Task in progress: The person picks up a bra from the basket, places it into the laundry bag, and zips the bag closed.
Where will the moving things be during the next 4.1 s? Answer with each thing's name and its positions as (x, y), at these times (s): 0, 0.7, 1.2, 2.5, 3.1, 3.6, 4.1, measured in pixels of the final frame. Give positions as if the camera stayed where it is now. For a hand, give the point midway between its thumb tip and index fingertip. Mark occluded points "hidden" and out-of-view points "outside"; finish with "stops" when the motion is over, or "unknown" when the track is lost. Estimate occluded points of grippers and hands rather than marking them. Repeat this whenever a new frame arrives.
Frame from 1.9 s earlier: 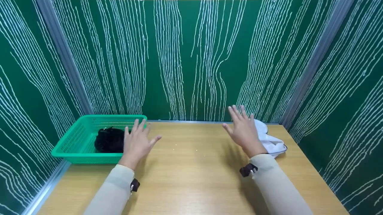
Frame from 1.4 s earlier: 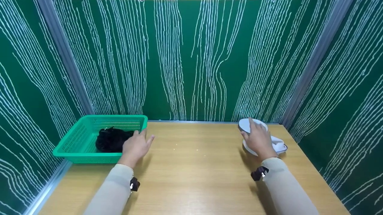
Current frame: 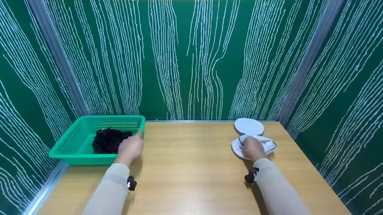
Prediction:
white mesh laundry bag: (256, 142) (244, 142) (234, 143) (209, 149) (203, 151) (199, 152) (196, 152)
right hand: (248, 147) (237, 146) (228, 148) (206, 156) (200, 159) (196, 160) (195, 160)

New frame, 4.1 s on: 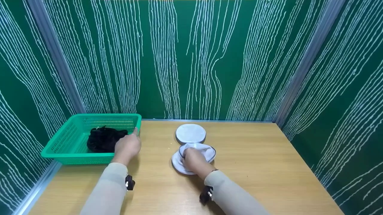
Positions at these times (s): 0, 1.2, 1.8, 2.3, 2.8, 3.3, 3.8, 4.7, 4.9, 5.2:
white mesh laundry bag: (194, 152) (189, 153) (191, 154) (190, 155) (189, 155) (189, 155) (189, 155) (186, 155) stops
black bra: (105, 139) (105, 139) (105, 139) (105, 139) (105, 139) (116, 137) (118, 138) (119, 120) (125, 118) (143, 119)
left hand: (144, 129) (145, 130) (146, 130) (139, 126) (111, 130) (111, 136) (118, 143) (118, 121) (125, 116) (144, 115)
right hand: (192, 160) (205, 141) (216, 147) (213, 150) (211, 150) (210, 150) (209, 150) (207, 142) stops

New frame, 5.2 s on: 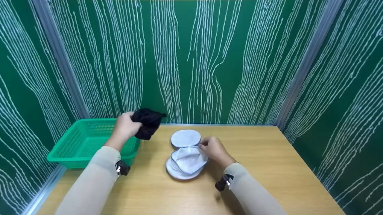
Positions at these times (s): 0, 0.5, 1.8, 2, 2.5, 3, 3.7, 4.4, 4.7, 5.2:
white mesh laundry bag: (187, 159) (186, 159) (184, 157) (185, 158) (186, 155) (187, 155) (186, 155) (181, 153) stops
black bra: (147, 122) (171, 132) (186, 159) (186, 160) (189, 156) (193, 157) (191, 159) (178, 157) (178, 160) (181, 161)
left hand: (147, 119) (173, 125) (185, 160) (185, 158) (195, 139) (199, 153) (197, 155) (176, 149) (176, 154) (181, 149)
right hand: (207, 146) (204, 143) (205, 139) (205, 142) (203, 142) (203, 142) (201, 141) (185, 156) (184, 160) (187, 159)

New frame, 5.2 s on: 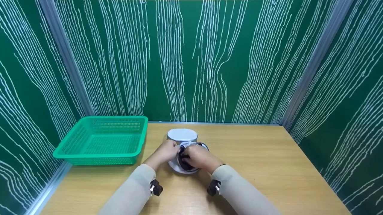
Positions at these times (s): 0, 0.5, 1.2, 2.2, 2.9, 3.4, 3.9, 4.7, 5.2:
white mesh laundry bag: (184, 153) (184, 157) (190, 157) (195, 156) (192, 155) stops
black bra: (185, 161) (187, 156) (191, 150) (195, 150) stops
left hand: (185, 148) (188, 137) (185, 136) (185, 138) (180, 135) (185, 139) (183, 140) stops
right hand: (191, 158) (196, 154) (201, 154) (217, 143) (217, 136) (215, 142) (216, 138) (212, 135) (217, 128)

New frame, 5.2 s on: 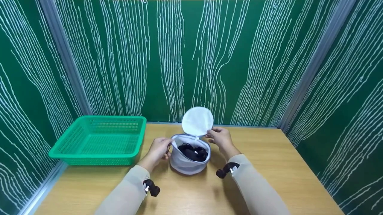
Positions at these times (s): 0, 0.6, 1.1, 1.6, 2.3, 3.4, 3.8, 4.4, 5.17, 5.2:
left hand: (179, 142) (178, 141) (178, 142) (181, 141) (190, 133) (190, 134) (189, 135) (181, 135) (196, 133) (197, 133)
right hand: (215, 129) (215, 128) (213, 139) (209, 140) (207, 139) (199, 136) (202, 136) (209, 136) (206, 135) (206, 135)

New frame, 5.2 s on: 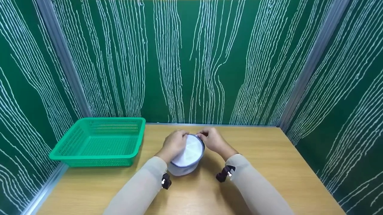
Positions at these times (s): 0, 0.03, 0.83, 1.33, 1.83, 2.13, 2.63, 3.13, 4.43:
left hand: (195, 132) (196, 132) (187, 135) (179, 135) (189, 134) (196, 135) (194, 135) (186, 136) (195, 134)

